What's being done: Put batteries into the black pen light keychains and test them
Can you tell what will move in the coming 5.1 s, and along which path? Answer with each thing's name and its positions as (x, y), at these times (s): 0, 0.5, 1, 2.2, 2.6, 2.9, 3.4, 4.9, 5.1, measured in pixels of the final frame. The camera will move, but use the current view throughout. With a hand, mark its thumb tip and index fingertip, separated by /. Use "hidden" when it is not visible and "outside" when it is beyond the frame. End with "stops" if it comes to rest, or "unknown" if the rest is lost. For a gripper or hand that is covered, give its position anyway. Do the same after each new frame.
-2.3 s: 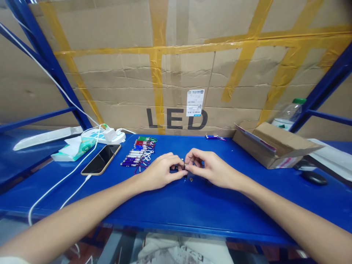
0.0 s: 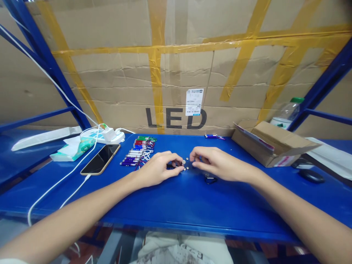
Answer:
left hand: (183, 168)/(184, 165) (183, 167)/(183, 164) (183, 168)/(183, 164) (182, 163)/(184, 160) (183, 165)/(185, 162) (182, 166)/(183, 162) (182, 160)/(184, 165) (180, 162)/(182, 157) (179, 162)/(182, 158)
right hand: (193, 163)/(193, 165) (206, 173)/(207, 177) (195, 160)/(197, 165) (191, 158)/(190, 160) (190, 159)/(191, 163) (187, 161)/(191, 162) (189, 156)/(192, 160) (182, 156)/(189, 161) (182, 156)/(191, 163)

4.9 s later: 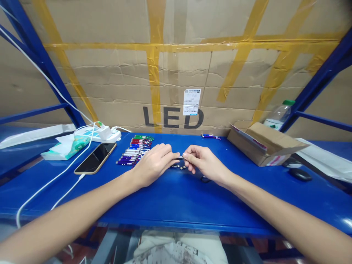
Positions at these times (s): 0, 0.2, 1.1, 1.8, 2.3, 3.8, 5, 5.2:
black pen light body: (179, 158) (180, 158) (177, 158) (175, 156) (175, 156) (173, 154) (175, 156) (175, 156)
end cap with black carabiner: (205, 179) (205, 179) hidden (201, 176) (191, 159) (193, 159) (188, 156) (188, 156)
right hand: (179, 155)/(186, 160) (179, 155)/(188, 162) (185, 157)/(189, 165) (203, 184)/(208, 180) (190, 161)/(195, 158) (187, 159)/(181, 153) (186, 157)/(178, 151) (186, 156)/(179, 155)

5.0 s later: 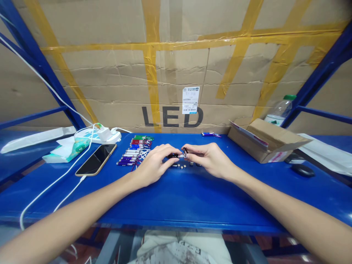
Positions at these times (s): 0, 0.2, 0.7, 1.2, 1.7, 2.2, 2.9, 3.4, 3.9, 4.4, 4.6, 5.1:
black pen light body: (175, 155) (175, 155) (174, 154) (171, 151) (174, 150) (174, 150) (175, 160) (181, 179) (184, 180) stops
end cap with black carabiner: (188, 155) (188, 155) (186, 153) (184, 148) (185, 148) (187, 149) (186, 156) (197, 182) (200, 189) stops
black pen light body: (174, 166) (174, 166) (174, 166) (174, 166) (174, 166) (174, 166) (174, 166) (174, 166) (168, 157) (172, 156) (171, 155) (173, 157)
left hand: (178, 158)/(182, 155) (178, 159)/(182, 155) (178, 158)/(182, 154) (175, 153)/(178, 148) (173, 149)/(178, 148) (175, 152)/(178, 149) (179, 163)/(180, 159) (182, 183)/(183, 178) (173, 162)/(173, 161) (172, 159)/(172, 158) (175, 158)/(174, 156) (177, 160)/(176, 158)
right hand: (186, 155)/(178, 150) (186, 155)/(179, 154) (187, 155)/(180, 155) (188, 152)/(179, 144) (189, 147)/(187, 150) (190, 146)/(189, 150) (188, 160)/(181, 156) (202, 186)/(197, 182) (186, 169)/(178, 165) (184, 171)/(176, 169) (186, 168)/(183, 171) (186, 167)/(184, 168)

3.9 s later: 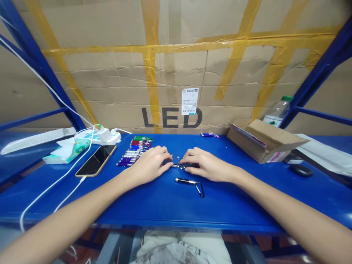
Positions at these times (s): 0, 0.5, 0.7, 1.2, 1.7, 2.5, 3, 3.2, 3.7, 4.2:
black pen light body: (167, 158) (171, 157) (171, 155) (172, 157) (174, 159) (174, 159) (174, 160) (174, 159) (176, 161) (178, 162)
left hand: (173, 162)/(172, 162) (171, 160)/(171, 158) (174, 158)/(173, 157) (177, 161)/(175, 159) (178, 163)/(177, 160) (178, 163)/(176, 160) (178, 163)/(177, 161) (179, 163)/(178, 161) stops
right hand: (185, 170)/(178, 165) (183, 171)/(176, 169) (185, 169)/(182, 171) (185, 167)/(183, 169) (185, 168)/(186, 171) (185, 166)/(186, 169) (184, 163)/(187, 163) (185, 157)/(186, 159) (186, 157)/(181, 154) (184, 160)/(180, 158)

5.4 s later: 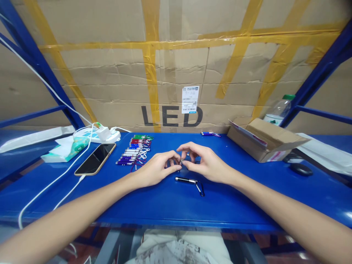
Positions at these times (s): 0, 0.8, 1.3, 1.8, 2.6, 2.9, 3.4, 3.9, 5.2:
right hand: (184, 162)/(178, 153) (184, 162)/(178, 154) (183, 161)/(178, 155) (191, 156)/(183, 151) (189, 170)/(189, 172) (187, 166)/(188, 171) (186, 165)/(188, 171) (194, 165)/(191, 167) (191, 169)/(189, 168)

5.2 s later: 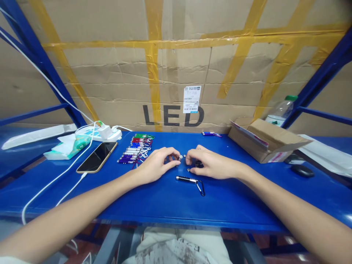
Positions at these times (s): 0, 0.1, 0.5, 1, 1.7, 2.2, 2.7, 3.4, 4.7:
silver button battery: (189, 169) (188, 169) (188, 165) (182, 159) hidden hidden hidden hidden hidden
silver button battery: (193, 167) (193, 167) (193, 167) (193, 167) (193, 167) (192, 168) (183, 160) hidden hidden
left hand: (180, 162)/(180, 159) (180, 162)/(180, 159) (179, 162)/(180, 159) (181, 164)/(181, 162) (180, 162)/(181, 159) (179, 162)/(180, 159) (181, 166)/(182, 163) (180, 161)/(184, 153) (180, 163)/(184, 157)
right hand: (192, 169)/(190, 167) (191, 170)/(189, 168) (189, 166)/(187, 164) (185, 161)/(180, 156) (195, 164)/(190, 162) (197, 170)/(190, 169) (186, 161)/(183, 157) (198, 163)/(197, 164) (190, 151)/(192, 153)

